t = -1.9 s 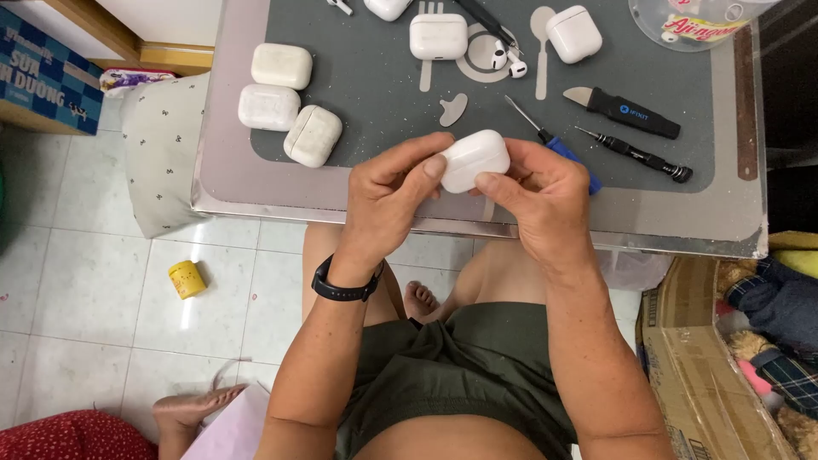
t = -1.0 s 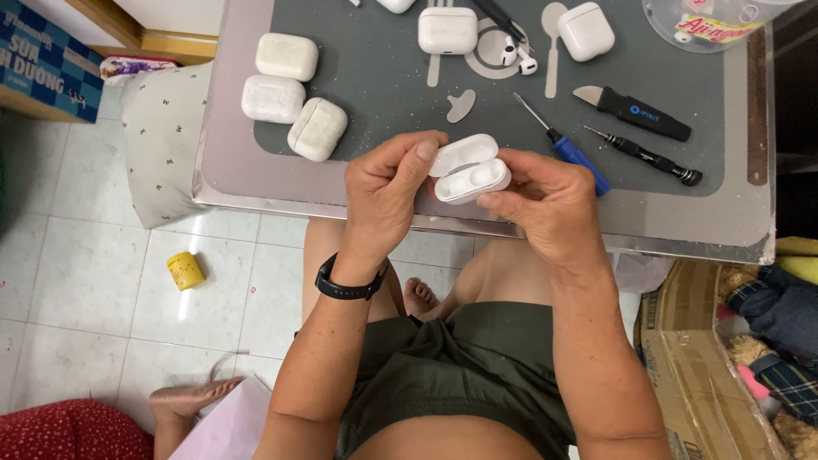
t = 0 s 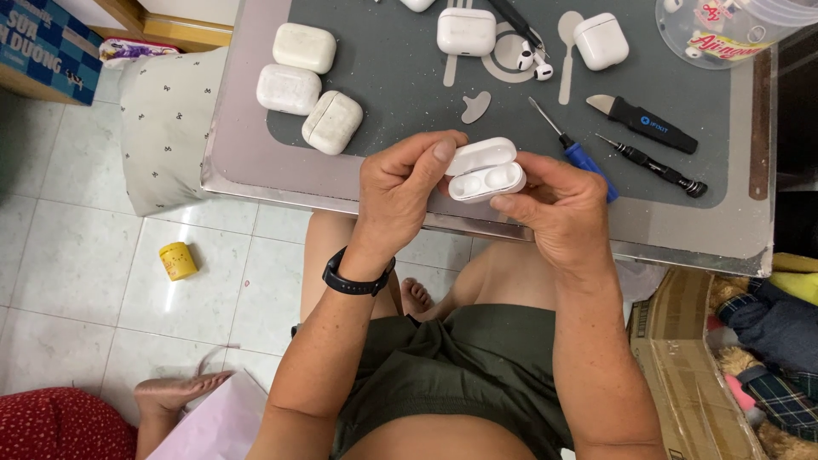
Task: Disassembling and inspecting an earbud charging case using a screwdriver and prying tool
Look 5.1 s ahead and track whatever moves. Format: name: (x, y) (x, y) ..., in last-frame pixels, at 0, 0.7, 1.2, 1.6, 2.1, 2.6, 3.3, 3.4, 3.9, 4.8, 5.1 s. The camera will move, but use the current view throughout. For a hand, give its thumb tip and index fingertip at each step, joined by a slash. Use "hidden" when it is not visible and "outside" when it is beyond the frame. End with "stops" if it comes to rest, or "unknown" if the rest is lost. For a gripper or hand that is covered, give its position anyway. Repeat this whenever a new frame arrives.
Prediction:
white earbud charging case: (487, 181) (491, 181) (488, 187) (492, 185) (487, 183) (500, 163) (496, 168) (499, 165) (488, 171) (500, 169) (500, 169)
left hand: (446, 144)/(463, 137) (450, 148)/(465, 143) (449, 154)/(459, 138) (461, 169)/(464, 148) (446, 147)/(462, 135) (497, 206)/(490, 124) (500, 203)/(490, 120) (500, 203)/(487, 121) (467, 154)/(465, 123) (496, 200)/(495, 163) (490, 197)/(493, 161)
right hand: (491, 208)/(507, 162) (492, 204)/(509, 160) (493, 214)/(510, 168) (495, 212)/(512, 167) (488, 207)/(502, 166) (504, 180)/(528, 126) (499, 194)/(528, 139) (500, 191)/(531, 137) (488, 195)/(508, 147) (484, 176)/(516, 125) (486, 173)/(508, 128)

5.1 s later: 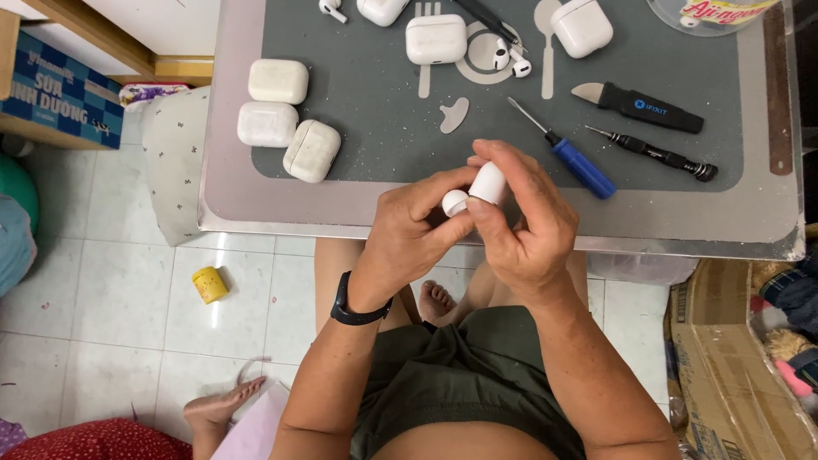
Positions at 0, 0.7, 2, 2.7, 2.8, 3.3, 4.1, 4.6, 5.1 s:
white earbud charging case: (486, 187) (477, 175) (440, 207) (450, 196) (451, 194) (453, 199) (459, 203) (455, 184) (439, 176)
white charging case lid: hidden hidden hidden hidden hidden (438, 233) (441, 239) (461, 205) (438, 143)
left hand: (482, 214)/(481, 177) (484, 206)/(473, 169) (418, 219)/(428, 175) (427, 206)/(433, 165) (431, 210)/(436, 160) (437, 208)/(444, 169) (434, 205)/(448, 171) (421, 170)/(445, 156) (416, 168)/(427, 149)
right hand: (469, 195)/(488, 146) (498, 204)/(509, 139) (462, 228)/(451, 189) (463, 213)/(448, 179) (457, 216)/(446, 175) (454, 213)/(450, 181) (452, 210)/(452, 188) (477, 166)/(444, 166) (483, 181)/(468, 144)

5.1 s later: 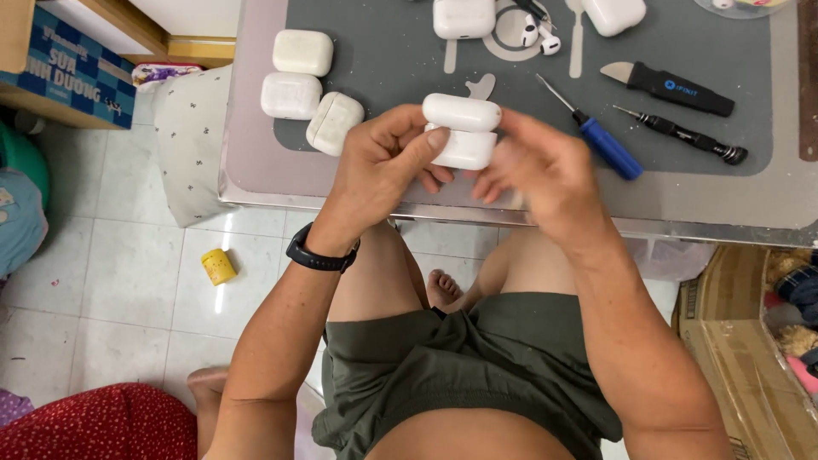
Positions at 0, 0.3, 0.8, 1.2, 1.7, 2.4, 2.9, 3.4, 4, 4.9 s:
white earbud charging case: (461, 146) (469, 149) (474, 155) (475, 159) (469, 129) (478, 136) (484, 149) (481, 138) (472, 136) (429, 143)
white charging case lid: (461, 111) (474, 116) (476, 120) (472, 126) (486, 153) (499, 163) (497, 164) (499, 154) (497, 158) (404, 148)
left hand: (439, 135)/(450, 118) (457, 172)/(458, 128) (466, 189)/(465, 134) (461, 193)/(458, 137) (447, 164)/(458, 135) (466, 205)/(467, 135) (480, 201)/(477, 136) (470, 178)/(471, 129) (451, 147)/(455, 98) (391, 90)/(429, 85)
right hand: (506, 149)/(490, 115) (487, 165)/(482, 126) (491, 169)/(491, 126) (489, 175)/(489, 133) (498, 158)/(495, 99) (491, 184)/(513, 102) (498, 188)/(496, 112) (501, 173)/(507, 104) (495, 164)/(509, 97) (480, 226)/(464, 232)

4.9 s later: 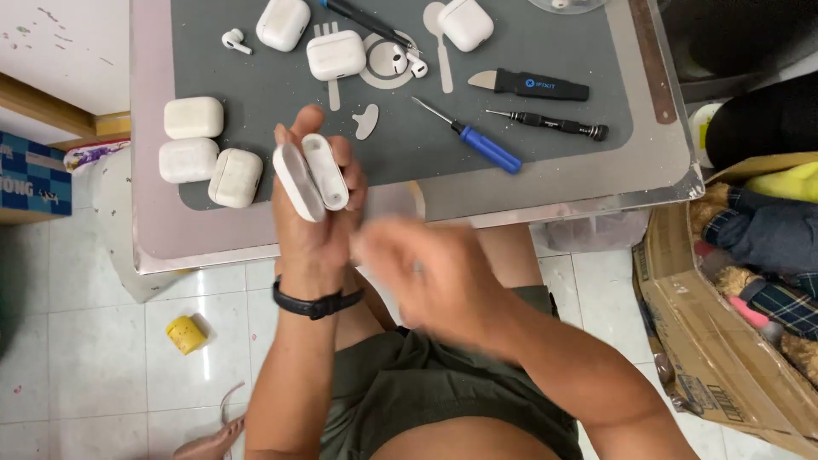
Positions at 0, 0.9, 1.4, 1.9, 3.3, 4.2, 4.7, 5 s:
white earbud charging case: (323, 172) (355, 171) (382, 149) (364, 164) (341, 171) (329, 165) (342, 177) (347, 177)
white charging case lid: (297, 183) (331, 179) (400, 160) (426, 130) (306, 109) stops
blue-handled screwdriver: (467, 134) (467, 154) (423, 169) (461, 126) (385, 227) (388, 236) (411, 241) (412, 236)
left hand: (271, 131)/(311, 120) (314, 127)/(366, 119) (360, 122)/(376, 126) (315, 122)/(365, 115) (301, 142)/(339, 130) (275, 138)/(312, 125) (304, 137)/(345, 135) (331, 136)/(346, 129)
right hand: (371, 243)/(363, 251) (479, 177)/(459, 138) (376, 192)/(397, 169) (423, 138)/(431, 125) (383, 224)/(364, 220) (382, 229)/(370, 236) (405, 227)/(385, 242) (405, 227)/(391, 235)

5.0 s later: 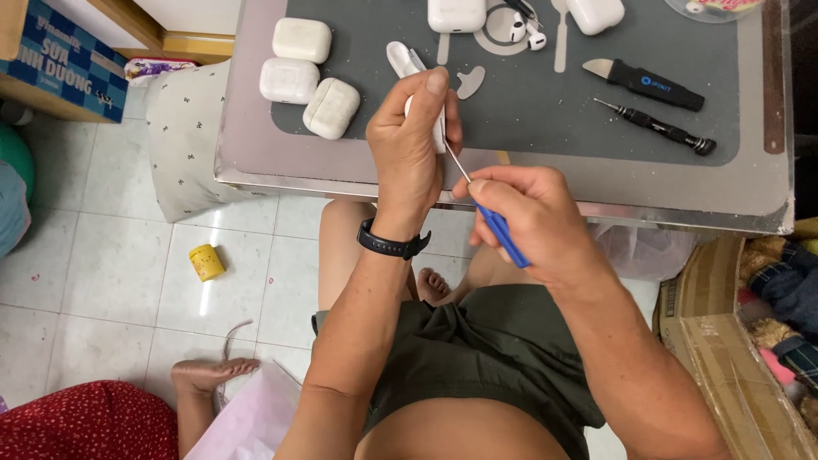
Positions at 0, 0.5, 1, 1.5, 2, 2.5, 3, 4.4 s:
white earbud charging case: (436, 128) (431, 120) (421, 114) (427, 122) (426, 125) (425, 131) (432, 133) (458, 102)
blue-handled screwdriver: (482, 202) (452, 189) (464, 198) (466, 212) (463, 218) (467, 215) (465, 193) (476, 136)
left hand: (435, 82)/(446, 80) (420, 78)/(427, 66) (387, 72)/(415, 60) (404, 81)/(430, 56) (399, 82)/(427, 58) (396, 88)/(427, 62) (412, 93)/(439, 69) (446, 66)/(463, 75)
right hand: (481, 190)/(461, 197) (451, 178)/(434, 183) (466, 199)/(447, 198) (469, 205)/(445, 213) (466, 209)/(442, 218) (471, 202)/(444, 214) (465, 180)/(441, 192) (479, 137)/(482, 163)

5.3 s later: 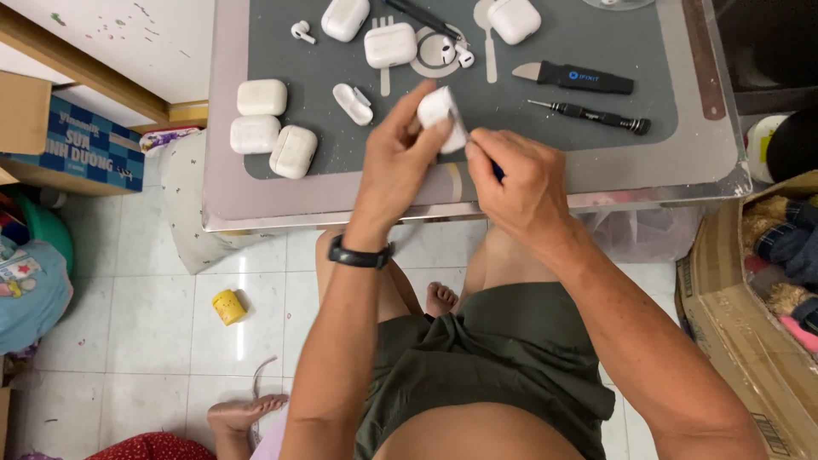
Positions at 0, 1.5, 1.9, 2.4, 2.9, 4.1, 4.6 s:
white earbud charging case: (442, 118) (429, 144) (424, 128) (431, 134) (420, 138) (410, 161) (377, 155)
blue-handled screwdriver: (493, 165) hidden (499, 121) (499, 121) (499, 121) (499, 121) (490, 132)
left hand: (449, 136)/(436, 96) (420, 140)/(419, 102) (424, 130)/(421, 94) (437, 157)/(430, 115) (420, 164)/(419, 148) (403, 137)/(424, 120) (362, 117)/(390, 113)
right hand: (473, 148)/(466, 150) (447, 155)/(439, 108) (446, 149)/(433, 106) (449, 145)/(438, 110) (432, 151)/(439, 114) (423, 160)/(421, 154) (500, 143)/(502, 116)

